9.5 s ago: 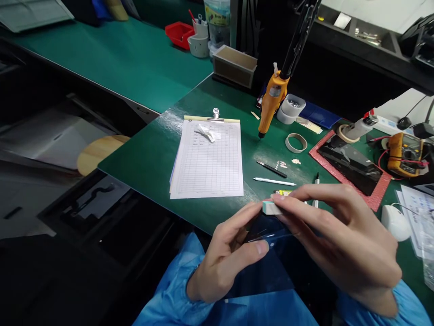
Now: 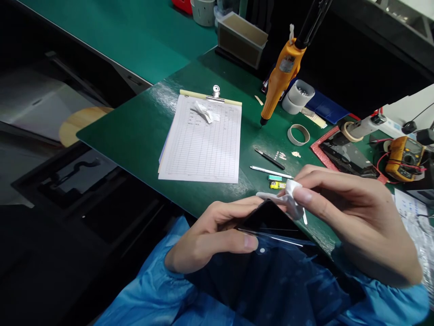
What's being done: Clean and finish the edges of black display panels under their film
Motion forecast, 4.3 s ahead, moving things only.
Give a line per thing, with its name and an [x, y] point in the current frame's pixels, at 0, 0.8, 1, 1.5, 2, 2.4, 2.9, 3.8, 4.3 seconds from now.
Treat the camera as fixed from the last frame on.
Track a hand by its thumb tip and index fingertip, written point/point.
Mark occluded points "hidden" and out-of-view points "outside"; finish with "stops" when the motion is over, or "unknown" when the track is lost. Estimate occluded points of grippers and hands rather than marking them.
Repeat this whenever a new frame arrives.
black display panel: [271, 272] [273, 271] [272, 272] [275, 274] [265, 268] [264, 267] [273, 269] [276, 265] [278, 262]
white cleaning wipe: [290, 197] [282, 201] [281, 202] [283, 198] [295, 185] [290, 210] [312, 186] [295, 204] [282, 180]
left hand: [270, 245]/[306, 219] [275, 246]/[302, 233] [275, 249]/[293, 249] [278, 250]/[306, 238] [266, 232]/[285, 208] [266, 234]/[282, 221] [271, 237]/[293, 212] [268, 232]/[291, 215] [269, 222]/[285, 210]
right hand: [284, 185]/[287, 212] [267, 203]/[277, 214] [256, 204]/[281, 217] [268, 194]/[292, 221] [293, 178]/[300, 196] [267, 211]/[283, 216] [287, 173]/[307, 178] [272, 207]/[290, 214] [266, 175]/[273, 184]

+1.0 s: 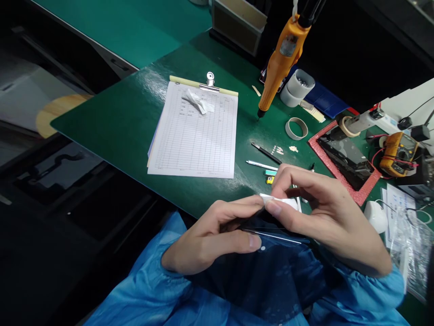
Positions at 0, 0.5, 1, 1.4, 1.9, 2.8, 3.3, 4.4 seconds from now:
black display panel: [268, 273] [271, 276] [261, 270] [259, 268] [270, 271] [272, 266] [274, 261] [264, 231]
white cleaning wipe: [279, 202] [281, 196] [296, 181] [290, 209] [311, 183] [294, 203] [280, 176] [282, 177]
left hand: [271, 248]/[290, 249] [275, 251]/[304, 238] [262, 232]/[283, 206] [262, 233]/[279, 220] [268, 237]/[291, 209] [265, 231]/[288, 213] [265, 220]/[282, 207] [236, 181]/[246, 157]
right hand: [252, 202]/[278, 215] [265, 191]/[290, 220] [292, 174]/[299, 193] [264, 209]/[281, 215] [285, 169]/[307, 174] [269, 206]/[288, 212] [263, 170]/[271, 180] [302, 213]/[284, 204]

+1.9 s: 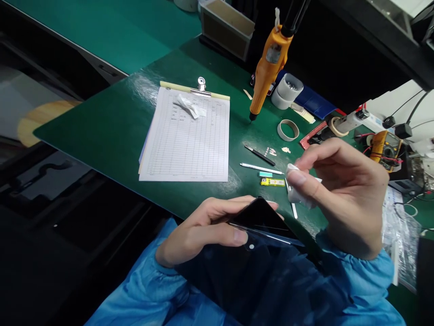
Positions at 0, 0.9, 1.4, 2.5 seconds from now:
black display panel: [261, 272] [264, 267] [266, 262] [256, 233]
white cleaning wipe: [298, 184] [284, 204] [270, 178] [272, 179]
left hand: [259, 239]/[281, 210] [256, 233]/[279, 213] [257, 222]/[274, 208] [226, 185]/[236, 160]
right hand: [274, 171]/[294, 175] [259, 208]/[278, 213] [254, 173]/[261, 182] [290, 213]/[276, 205]

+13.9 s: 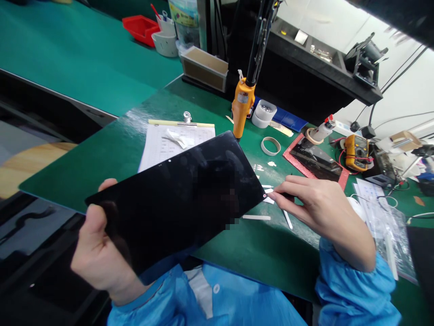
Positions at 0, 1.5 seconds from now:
right hand: [270, 192]/[275, 200] [271, 159]/[281, 165]

